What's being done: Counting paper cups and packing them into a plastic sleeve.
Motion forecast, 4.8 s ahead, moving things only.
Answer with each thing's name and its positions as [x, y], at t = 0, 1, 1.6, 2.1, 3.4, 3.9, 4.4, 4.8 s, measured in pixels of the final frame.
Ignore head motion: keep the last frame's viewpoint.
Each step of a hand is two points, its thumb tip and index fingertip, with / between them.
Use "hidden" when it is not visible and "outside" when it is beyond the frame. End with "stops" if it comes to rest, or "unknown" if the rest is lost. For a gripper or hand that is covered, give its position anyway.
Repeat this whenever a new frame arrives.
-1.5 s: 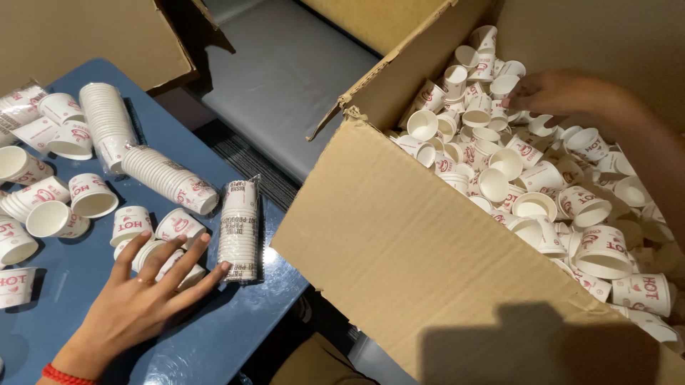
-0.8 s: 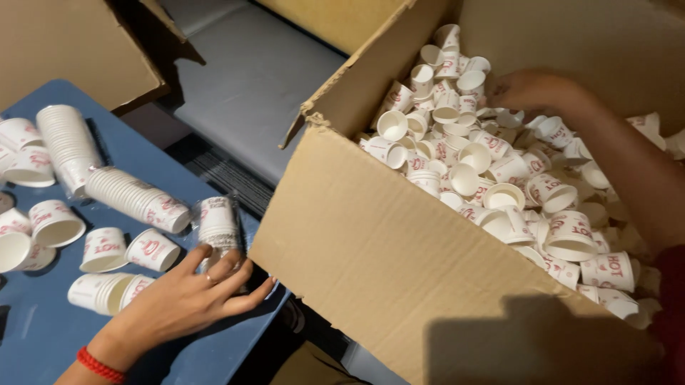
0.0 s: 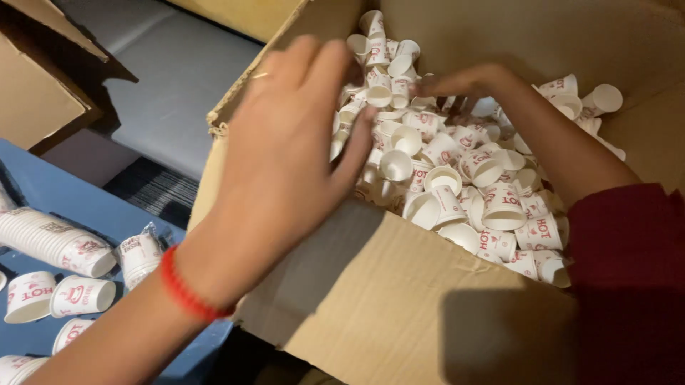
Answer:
bunch of white paper cups: [412, 134] [372, 149] [357, 125] hidden hidden hidden hidden hidden
left hand: [365, 117]/[347, 72] [370, 221]/[329, 136] [384, 135]/[328, 66] [207, 115]/[191, 16] outside unknown
right hand: [412, 90]/[424, 89] [374, 119]/[355, 118] [395, 95]/[345, 84] [268, 37]/[227, 41] [235, 375]/outside unknown

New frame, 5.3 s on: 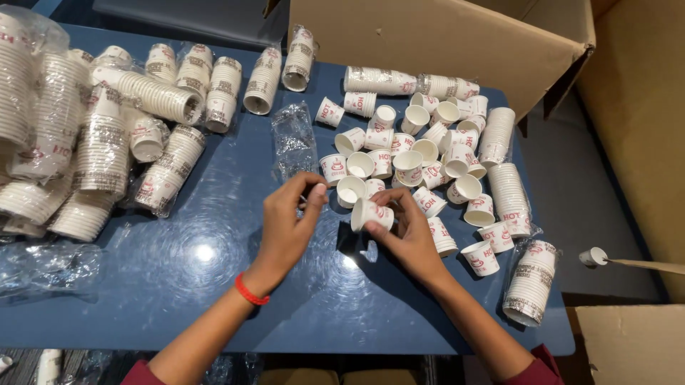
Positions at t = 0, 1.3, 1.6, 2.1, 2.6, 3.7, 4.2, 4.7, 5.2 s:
white paper cup with red print: [371, 216] [358, 251] [354, 250] [349, 262] stops
white paper cup with red print: [330, 112] [272, 175] [294, 183] [342, 223] [405, 191] [349, 258] [351, 259] [351, 259] hidden
white paper cup with red print: [351, 191] [351, 191] [351, 191] [351, 191] [351, 191] [323, 196] [336, 200] [356, 211] [351, 255]
empty clear plastic sleeve: [293, 144] [262, 139] [242, 145] stops
left hand: [323, 184]/[323, 186] [293, 177]/[272, 170] [315, 180]/[295, 164] [356, 237]/[348, 199] [333, 201]/[330, 181] [335, 200]/[313, 187] [345, 216]/[333, 175] [350, 233]/[358, 188] [323, 199]/[325, 176]
right hand: [364, 231]/[371, 208] [368, 270]/[364, 261] [363, 268]/[360, 260] [350, 246]/[350, 226] [405, 204]/[408, 201] [341, 279]/[367, 280] [368, 234]/[366, 225] [372, 228]/[369, 209] [351, 279]/[339, 270]

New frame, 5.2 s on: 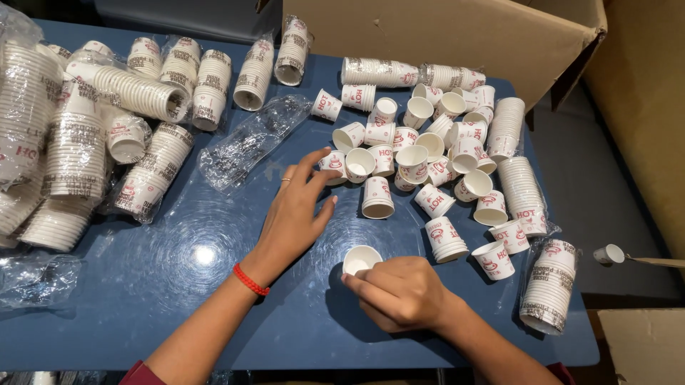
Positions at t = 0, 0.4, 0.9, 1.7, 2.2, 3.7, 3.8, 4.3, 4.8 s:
white paper cup with red print: [333, 167] [336, 170] [336, 175] [397, 212] [410, 214] [373, 246] stops
short stack of white paper cups: [377, 198] [377, 198] [377, 198] [377, 198] [371, 187] [334, 198] stops
left hand: [334, 201]/[337, 177] [332, 204]/[331, 192] [336, 196]/[334, 187] [364, 224]/[351, 206] [368, 213]/[385, 200] [346, 207]/[334, 182] stops
right hand: [361, 288]/[349, 279] [357, 282]/[348, 267] [372, 255]/[371, 249] [403, 232]/[409, 226] [419, 235]/[424, 230] [382, 260]/[385, 252] stops

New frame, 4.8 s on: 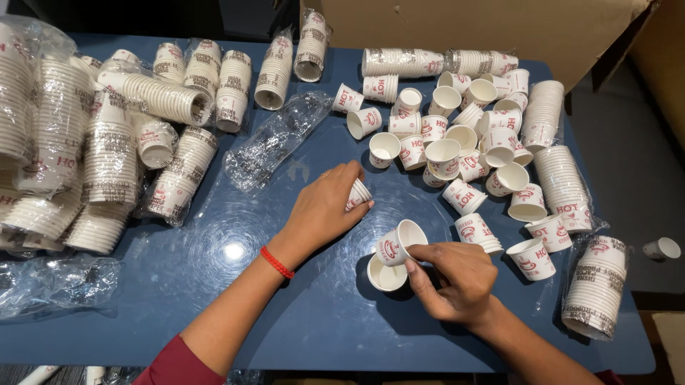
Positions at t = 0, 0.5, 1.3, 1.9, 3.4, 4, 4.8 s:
white paper cup with red print: [400, 243] [402, 240] [382, 265] hidden hidden hidden hidden
short stack of white paper cups: [358, 195] [357, 194] [356, 193] [391, 236] [364, 210] [370, 212] [390, 241]
left hand: [370, 206]/[358, 178] [370, 205]/[356, 179] [372, 200]/[355, 175] [402, 244]/[402, 206] [390, 229]/[376, 172] [395, 231]/[380, 173] [400, 248]/[422, 230]
right hand: [408, 258]/[410, 251] [411, 255]/[413, 247] [380, 290]/[381, 280] [406, 253]/[401, 237] [391, 280]/[389, 272] [397, 263]/[397, 256] [395, 270]/[396, 260]

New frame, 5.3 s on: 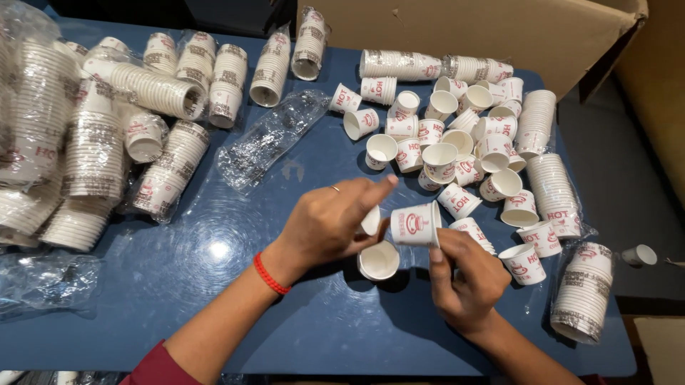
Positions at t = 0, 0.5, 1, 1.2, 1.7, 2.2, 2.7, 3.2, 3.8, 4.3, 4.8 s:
short stack of white paper cups: [369, 220] [347, 189] [371, 222] [382, 228] [427, 217] [405, 233] [408, 232] [416, 225] [388, 251] [376, 259] [377, 259]
white paper cup with red print: [415, 225] [387, 250] [377, 263] [377, 263] [377, 263] [377, 263] [377, 263] [377, 263] hidden hidden hidden
white paper cup with red print: [380, 151] [380, 151] [380, 151] [380, 151] [380, 151] [383, 152] [371, 154] [359, 163] stops
left hand: [387, 227]/[393, 179] [375, 191]/[352, 145] [396, 224]/[386, 181] [395, 238]/[402, 206] [387, 212]/[382, 170] [372, 205]/[368, 186] [370, 197]/[372, 172] [356, 172]/[344, 162] [358, 174]/[346, 165] [359, 176]/[347, 166] [367, 183]/[352, 149]
right hand: [435, 242]/[433, 236] [394, 275]/[391, 263] [400, 266]/[402, 258] [384, 287]/[379, 263] [429, 246]/[428, 237] [410, 267]/[404, 257] [414, 263]/[407, 252] [423, 257]/[417, 244] [401, 286]/[384, 272] [386, 292]/[366, 277] [393, 267]/[397, 251]

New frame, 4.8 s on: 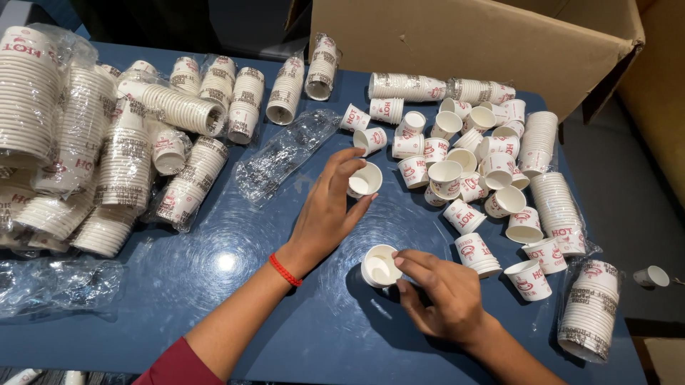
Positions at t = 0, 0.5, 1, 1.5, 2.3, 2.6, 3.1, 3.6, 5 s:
white paper cup with red print: [380, 269] [380, 269] [380, 269] [380, 269] [387, 265] [387, 269] [391, 264] stops
white paper cup with red print: [364, 180] [386, 206] [387, 213] [399, 218] [415, 240] [395, 257] [397, 259] [399, 261] [394, 258]
short stack of white paper cups: [477, 255] [477, 255] [477, 255] [477, 255] [477, 255] [477, 255] [477, 255] [480, 253] [359, 195]
left hand: [374, 195]/[360, 163] [386, 228]/[394, 196] [389, 235]/[402, 211] [398, 243]/[408, 210] [375, 293]/[396, 253] [380, 290]/[399, 253] [383, 289]/[399, 254] [386, 290]/[402, 255] [367, 206]/[372, 178]
right hand: [398, 275]/[401, 259] [394, 280]/[389, 245] [397, 277]/[390, 237] [418, 250]/[404, 226] [433, 257]/[437, 251] [402, 280]/[393, 266] [542, 255]/[540, 244] [461, 283]/[463, 248] [365, 221]/[378, 181]

